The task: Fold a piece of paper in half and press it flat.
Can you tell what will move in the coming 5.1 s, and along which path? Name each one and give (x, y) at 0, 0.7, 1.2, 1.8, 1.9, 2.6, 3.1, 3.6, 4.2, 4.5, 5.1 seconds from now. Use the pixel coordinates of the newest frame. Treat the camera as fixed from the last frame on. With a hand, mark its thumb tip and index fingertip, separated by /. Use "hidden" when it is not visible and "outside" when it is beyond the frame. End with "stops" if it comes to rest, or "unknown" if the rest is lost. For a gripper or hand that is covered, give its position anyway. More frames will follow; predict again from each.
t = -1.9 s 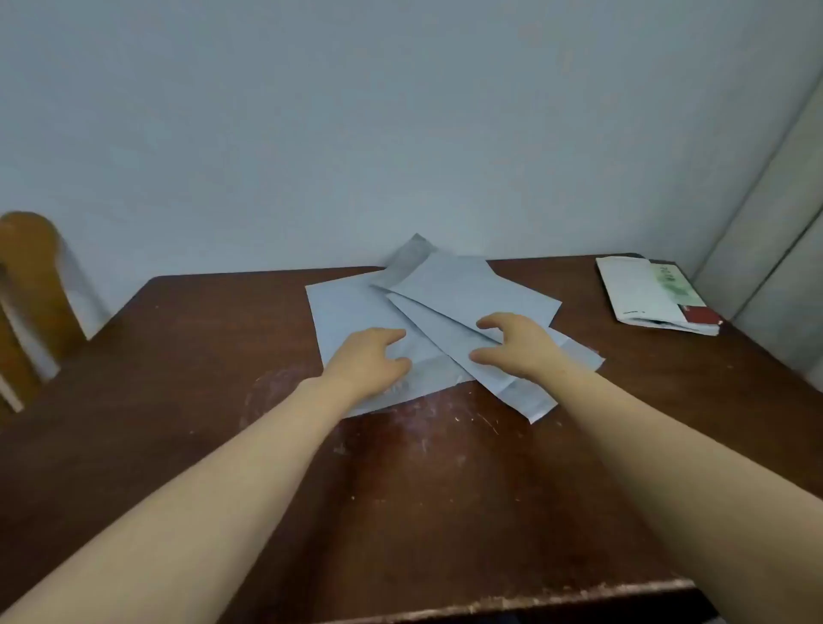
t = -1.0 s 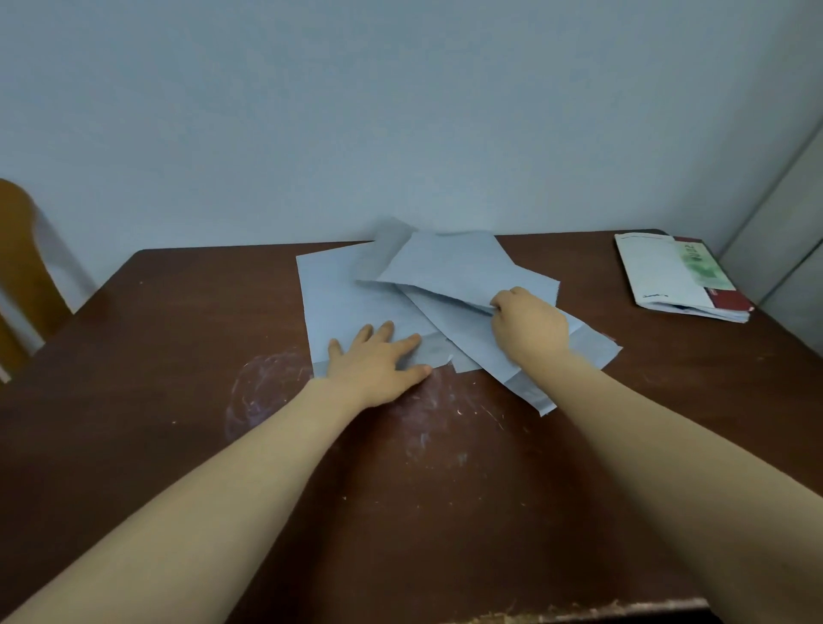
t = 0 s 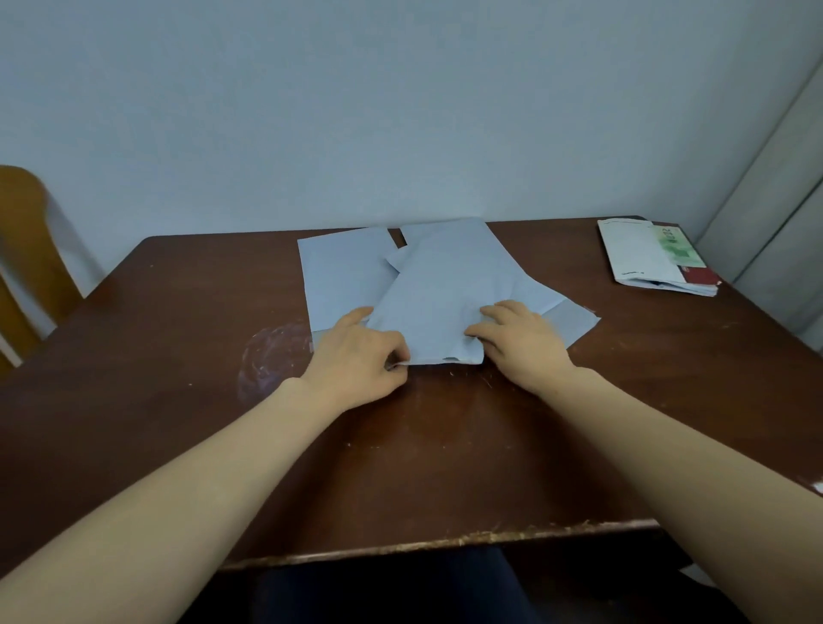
pale grey mailer envelope: (437, 313) (450, 319) (513, 281) (445, 374) (446, 380) (442, 409) (445, 422) stops
left hand: (405, 355)/(406, 347) (391, 373)/(398, 366) (494, 332)/(501, 346) (416, 333)/(391, 307) (409, 356)/(394, 324) (367, 362)/(379, 354) (361, 383)/(379, 380) (362, 382)/(379, 382) (351, 384)/(379, 373) stops
right hand: (480, 336)/(466, 325) (510, 348)/(490, 343) (557, 277)/(479, 316) (498, 353)/(489, 340) (486, 349)/(477, 336) (493, 357)/(486, 354) (491, 371)/(477, 359) (500, 383)/(476, 361) (509, 386)/(480, 367) stops

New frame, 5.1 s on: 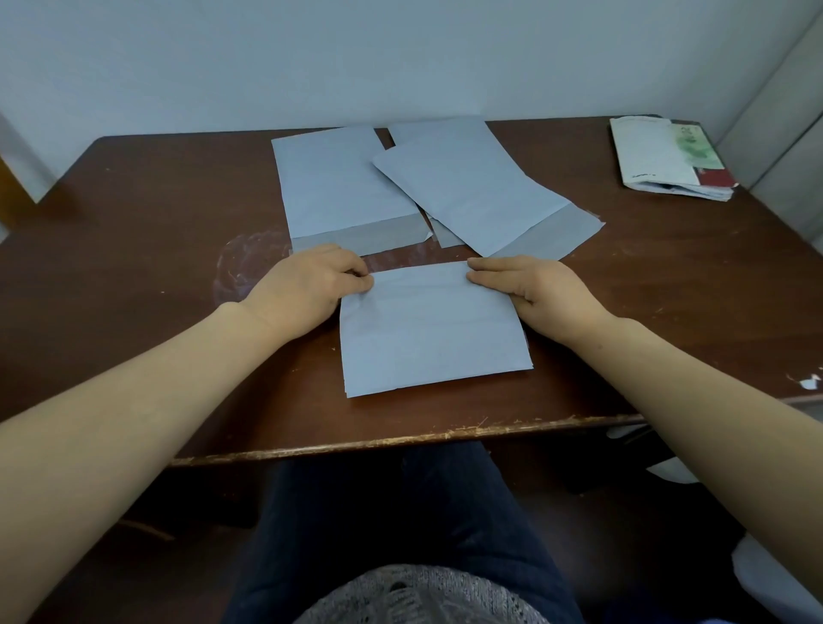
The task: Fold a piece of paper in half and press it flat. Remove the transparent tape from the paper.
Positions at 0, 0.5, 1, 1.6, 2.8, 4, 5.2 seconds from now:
left hand: (330, 285)/(364, 283) (325, 285)/(364, 283) (322, 292)/(361, 286) (426, 285)/(404, 247) (421, 290)/(405, 254) (427, 302)/(412, 264) (442, 391)/(435, 284)
right hand: (503, 291)/(472, 270) (493, 301)/(471, 272) (505, 293)/(471, 274) (495, 294)/(471, 276) (439, 289)/(440, 259) (446, 290)/(447, 263) (465, 384)/(457, 274)

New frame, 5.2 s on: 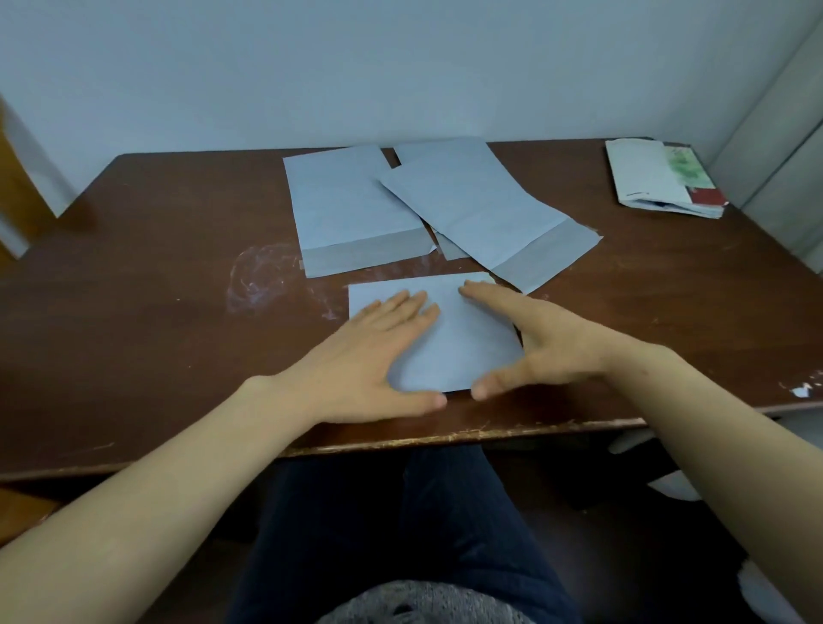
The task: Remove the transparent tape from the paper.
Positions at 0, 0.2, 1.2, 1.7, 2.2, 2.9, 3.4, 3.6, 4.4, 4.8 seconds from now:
pale grey mailer envelope: (440, 335) (442, 334) (420, 329) (415, 327) (426, 322) (426, 325) (425, 325) (425, 325) (421, 324) (419, 320)
transparent tape strip: hidden hidden (409, 257) (408, 252) (363, 269) (360, 273) (359, 273) (441, 245) (393, 226) (337, 224)
left hand: (447, 393)/(440, 293) (434, 394)/(447, 299) (362, 243)/(354, 281) (352, 249)/(345, 226) (471, 255)/(465, 236) (464, 244)/(469, 250) (458, 242)/(464, 244) (443, 235)/(452, 237) (393, 228)/(383, 210) (342, 218)/(336, 204)
right hand: (469, 387)/(461, 284) (492, 382)/(461, 300) (476, 250)/(470, 261) (479, 270)/(478, 268) (478, 259)/(473, 254) (473, 271)/(466, 254) (465, 247)/(462, 253) (477, 249)/(473, 257) (478, 250)/(484, 252) (482, 250)/(486, 252)

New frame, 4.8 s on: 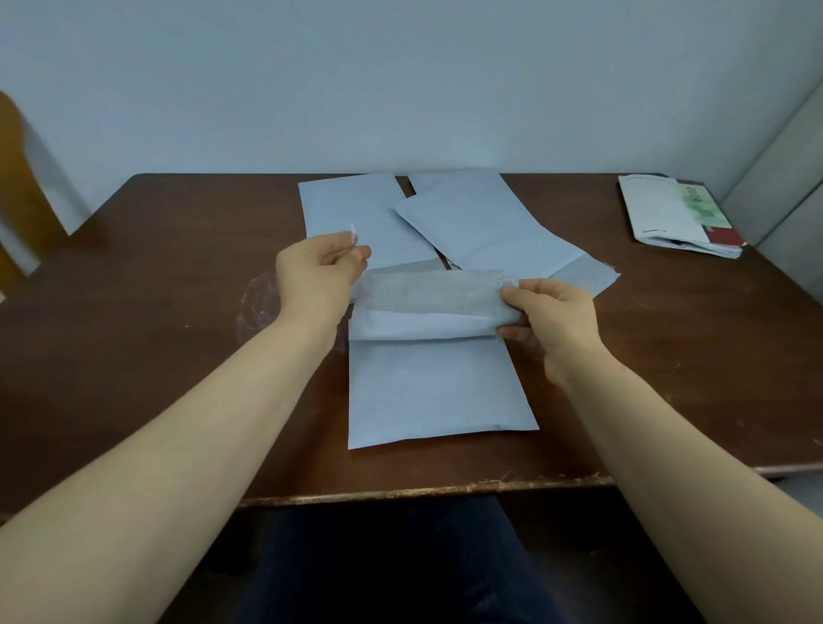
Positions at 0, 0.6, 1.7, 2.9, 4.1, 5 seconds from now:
pale grey mailer envelope: (435, 356) (434, 350) (431, 338) (417, 309) stops
transparent tape strip: (355, 257) (281, 316) (156, 378) stops
left hand: (360, 251)/(354, 235) (268, 279)/(256, 262) (364, 263)/(372, 277) (350, 226)/(362, 218) (355, 232)/(352, 216) (409, 253)/(388, 229)
right hand: (502, 287)/(506, 290) (497, 286)/(501, 287) (507, 274)/(507, 273) (472, 220)/(457, 213) (454, 226)/(458, 213) (453, 228)/(457, 215)

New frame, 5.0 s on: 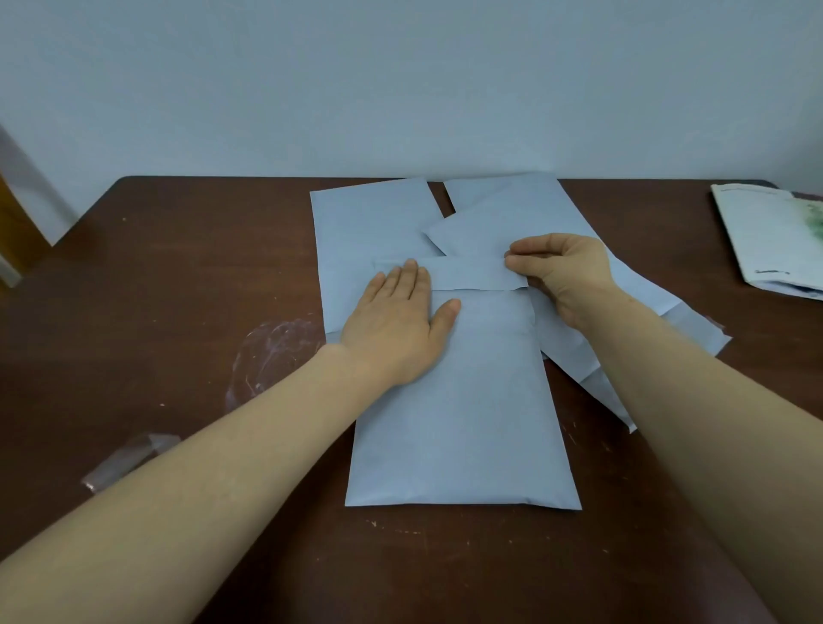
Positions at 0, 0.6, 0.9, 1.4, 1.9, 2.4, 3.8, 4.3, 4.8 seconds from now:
pale grey mailer envelope: (454, 376) (458, 381) (461, 384) (465, 383) (464, 383) (464, 380) (462, 383) (465, 377) (479, 369)
left hand: (449, 304)/(421, 264) (484, 304)/(446, 270) (508, 313)/(470, 270) (544, 318)/(505, 271) (499, 309)/(451, 268) (440, 298)/(408, 276) (421, 315)/(396, 273) (433, 331)/(386, 266) (417, 304)/(414, 302)
right hand: (505, 264)/(511, 249) (506, 263)/(512, 248) (504, 265)/(510, 249) (508, 258)/(511, 244) (507, 261)/(510, 248) (511, 267)/(511, 248) (494, 299)/(493, 278) (500, 297)/(524, 259) (541, 267)/(535, 265)

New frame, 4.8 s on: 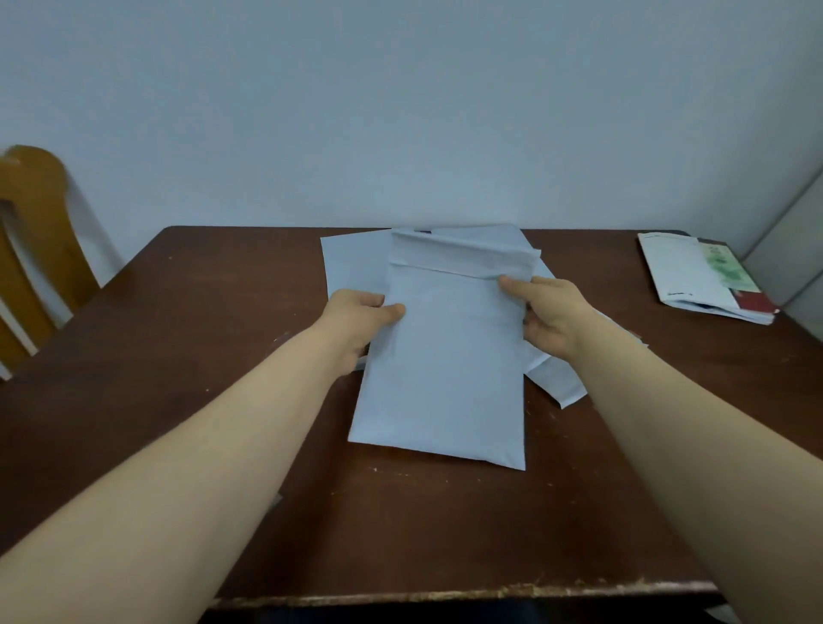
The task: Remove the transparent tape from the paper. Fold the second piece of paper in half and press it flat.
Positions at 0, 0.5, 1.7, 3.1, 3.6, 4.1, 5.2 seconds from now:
pale grey mailer envelope: (450, 345) (368, 293) (253, 283) (255, 291) stops
pale grey mailer envelope: (356, 268) (356, 268) (376, 280) (417, 352) (461, 331) (506, 308) (486, 379)
left hand: (407, 309)/(405, 311) (340, 306)/(331, 300) (279, 305)/(255, 275) (347, 341)/(355, 340) (462, 255)/(439, 221) (451, 297)/(450, 296) (415, 362)/(415, 341)
right hand: (496, 284)/(494, 284) (425, 304)/(421, 303) (391, 323)/(392, 323) (474, 342)/(454, 323) unknown

